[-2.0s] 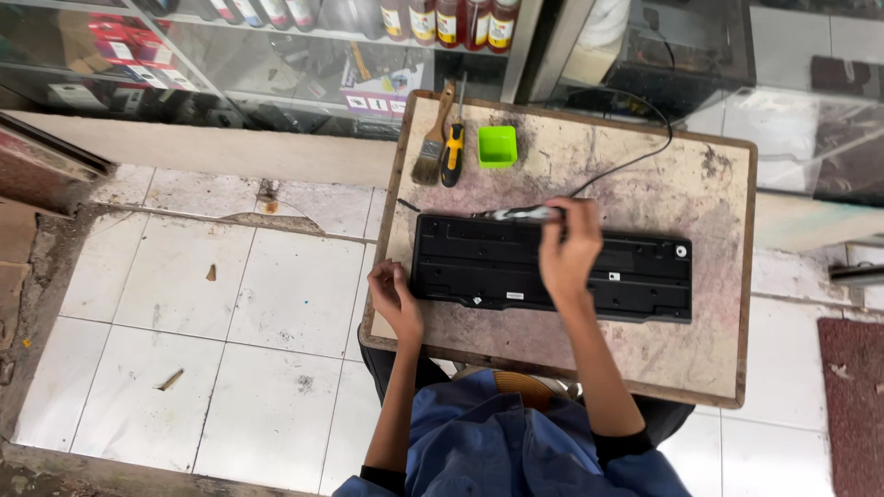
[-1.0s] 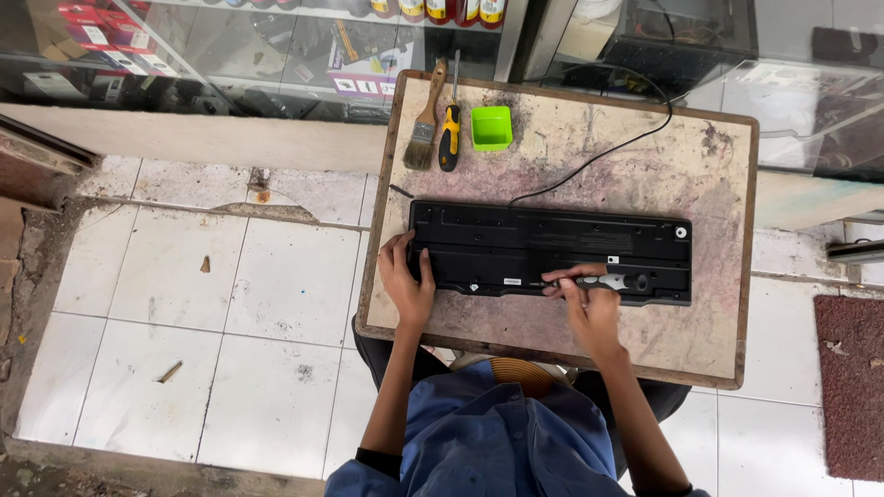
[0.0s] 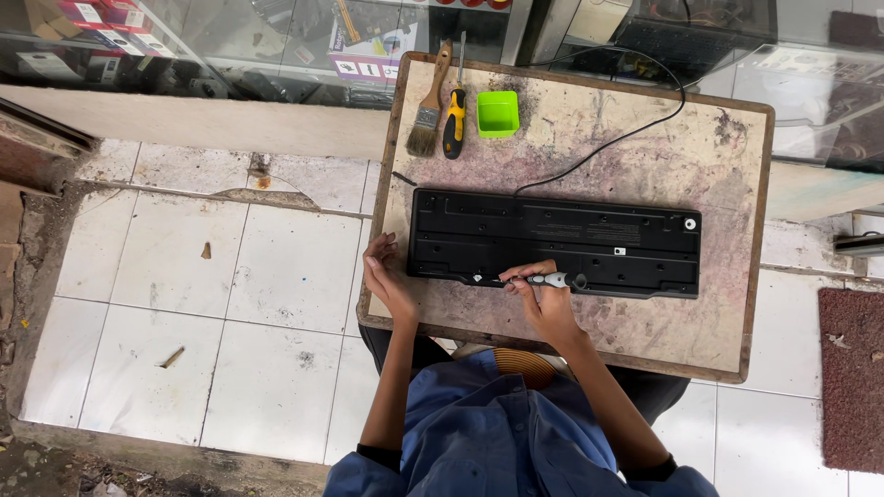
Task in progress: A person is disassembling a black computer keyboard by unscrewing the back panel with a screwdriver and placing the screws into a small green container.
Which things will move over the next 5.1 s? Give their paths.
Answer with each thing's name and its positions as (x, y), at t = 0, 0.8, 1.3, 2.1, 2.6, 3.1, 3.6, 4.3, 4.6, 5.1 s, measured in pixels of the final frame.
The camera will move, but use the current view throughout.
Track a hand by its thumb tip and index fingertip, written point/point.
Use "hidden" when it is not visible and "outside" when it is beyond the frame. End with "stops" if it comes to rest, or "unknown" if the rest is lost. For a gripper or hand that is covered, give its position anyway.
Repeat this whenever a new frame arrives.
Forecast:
grey and black precision screwdriver: (541, 280) (502, 256) (434, 246) (511, 244) (518, 274) (519, 276) hidden hidden hidden hidden
left hand: (368, 258)/(387, 237) (371, 255)/(388, 239) (435, 259)/(413, 223) (506, 265)/(494, 242) (430, 252)/(396, 235) (432, 252)/(398, 234) (431, 253)/(396, 236) (429, 253)/(399, 237) stops
right hand: (516, 277)/(521, 275) (496, 274)/(490, 232) (472, 270)/(472, 246) (506, 251)/(508, 251) (529, 276)/(531, 275) (529, 280)/(527, 277) (503, 270)/(512, 291) (515, 271)/(522, 288) (501, 268)/(505, 283) (503, 277)/(511, 295)

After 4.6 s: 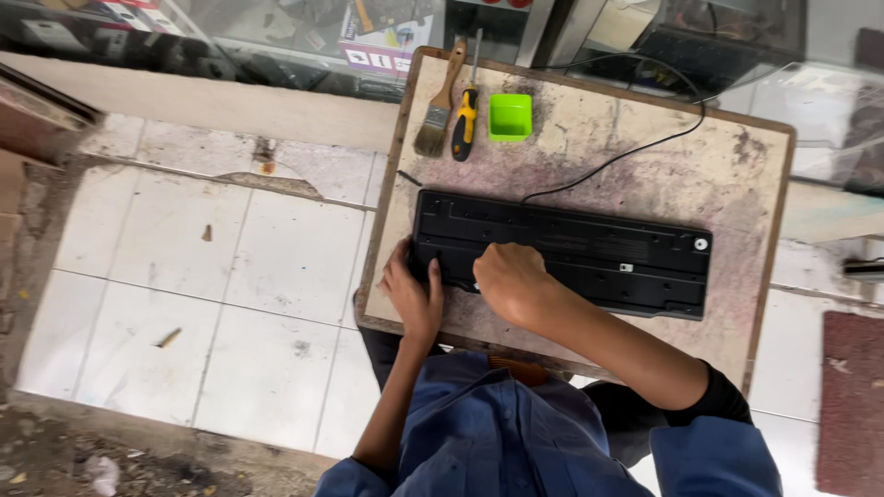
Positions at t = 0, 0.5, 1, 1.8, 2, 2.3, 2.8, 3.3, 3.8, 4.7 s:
grey and black precision screwdriver: hidden hidden hidden hidden hidden hidden hidden hidden (584, 286) (671, 355)
small green container: (510, 116) (510, 116) (510, 116) (510, 116) (510, 116) (510, 116) (510, 116) (510, 116) (510, 116) (514, 150)
left hand: (433, 259)/(405, 241) (431, 258)/(404, 238) (430, 263)/(406, 242) (500, 291)/(503, 292) (500, 284)/(497, 299) (492, 301)/(487, 257) (476, 302)/(489, 295) (498, 294)/(494, 284) (498, 192)/(503, 196) (493, 184)/(513, 190)
right hand: (503, 278)/(505, 295) (503, 288)/(511, 307) (504, 296)/(511, 320) (527, 288)/(526, 306) (518, 293)/(531, 309) (495, 284)/(496, 278) (480, 291)/(486, 282) (519, 278)/(517, 287) (613, 308)/(607, 290) (668, 373)/(683, 365)

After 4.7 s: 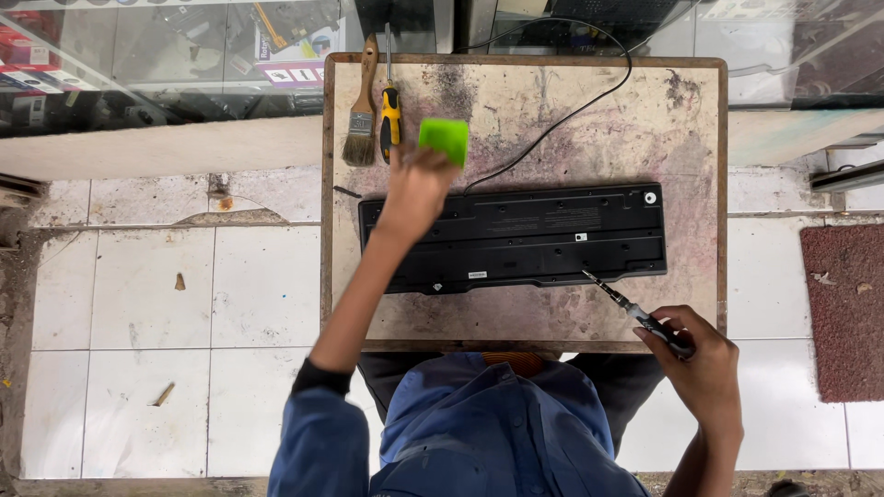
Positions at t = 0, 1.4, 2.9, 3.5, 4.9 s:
grey and black precision screwdriver: (639, 315) hidden hidden (604, 274) (707, 277)
small green container: (443, 141) (498, 257) (498, 257) (498, 257) (553, 257)
left hand: (432, 180)/(452, 182) (555, 296)/(565, 274) (579, 279)/(566, 277) (527, 270)/(546, 259) (573, 283)/(547, 230)
right hand: (640, 334)/(653, 323) (548, 281)/(562, 291) (593, 290)/(584, 289) (614, 284)/(634, 293) (714, 272)/(718, 272)

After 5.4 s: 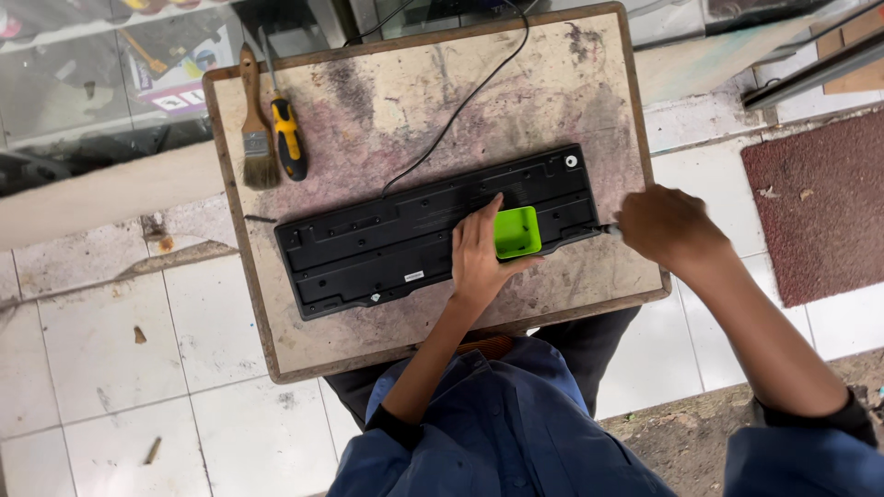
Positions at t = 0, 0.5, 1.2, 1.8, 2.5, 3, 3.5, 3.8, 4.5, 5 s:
grey and black precision screwdriver: (615, 229) hidden hidden hidden (638, 231) (681, 227) (647, 180) (614, 168) hidden hidden
left hand: (544, 259)/(499, 197) (542, 262)/(489, 199) (528, 256)/(485, 199) (583, 249)/(586, 219) (581, 228)/(595, 206) (571, 231)/(590, 222) (517, 228)/(526, 216) (534, 238)/(522, 216) (459, 228)/(444, 213) (458, 228)/(445, 215)
right hand: (626, 216)/(634, 234) (597, 228)/(606, 245) (628, 238)/(620, 236) (637, 233)/(629, 234) (673, 242)/(649, 215) (692, 236)/(698, 213) (651, 188)/(659, 178) (632, 183)/(628, 174) (587, 135)/(598, 132) (581, 145)/(592, 161)

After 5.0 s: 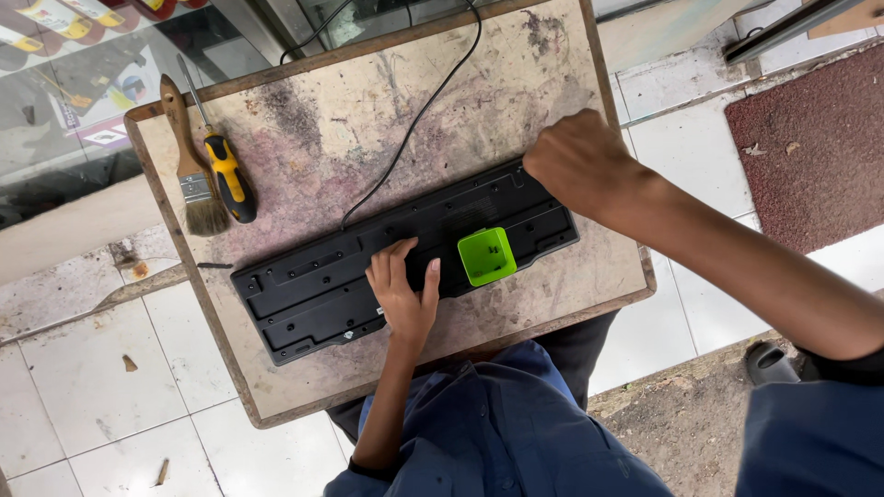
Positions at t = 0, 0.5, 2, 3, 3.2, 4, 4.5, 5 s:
grey and black precision screwdriver: hidden hidden (565, 212) (535, 186) (535, 186) (533, 185) hidden hidden
left hand: (435, 256)/(420, 241) (434, 254)/(418, 243) (501, 264)/(487, 255) (456, 191)/(445, 189) stops
right hand: (559, 155)/(572, 173) (573, 151)/(602, 164) (584, 229)/(589, 207) (553, 188)/(560, 180) (553, 188)/(558, 178) (553, 188)/(558, 180) (522, 187)/(526, 187) (508, 172)/(537, 187)

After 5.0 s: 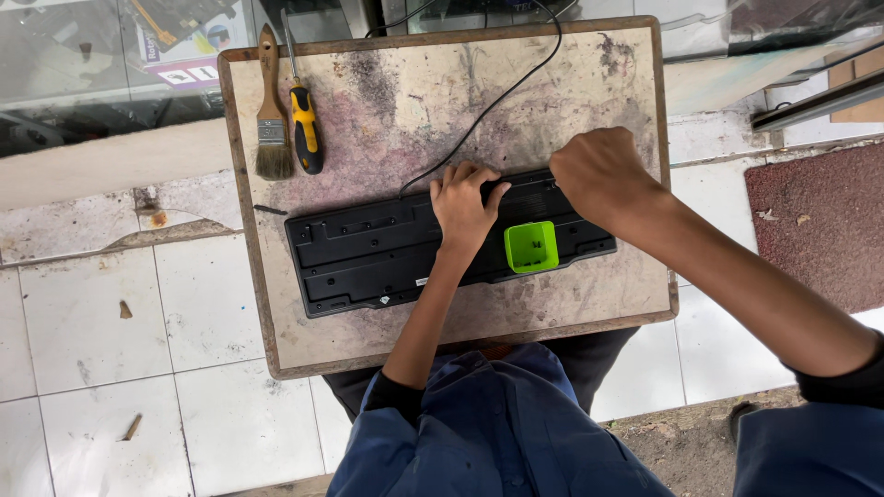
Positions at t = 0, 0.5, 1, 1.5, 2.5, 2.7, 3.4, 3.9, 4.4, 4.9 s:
grey and black precision screwdriver: hidden hidden (565, 184) (597, 181) (618, 190) (626, 189) (632, 197) (648, 200) (581, 177) (567, 182)
left hand: (506, 185)/(496, 179) (505, 185)/(495, 178) (542, 189)/(545, 179) (548, 185)/(545, 185) (550, 191)/(553, 191) (552, 186)/(549, 188) (547, 167)/(548, 167) (560, 196)/(547, 182) (511, 222)/(492, 183) (506, 214)/(487, 180)
right hand: (563, 173)/(591, 190) (574, 188)/(585, 175) (573, 190)/(583, 169) (615, 187)/(603, 174) (637, 190)/(626, 185) (643, 194)/(633, 185) (646, 201)/(639, 194) (663, 198)/(657, 202) (596, 176)/(590, 174) (581, 177)/(577, 174)

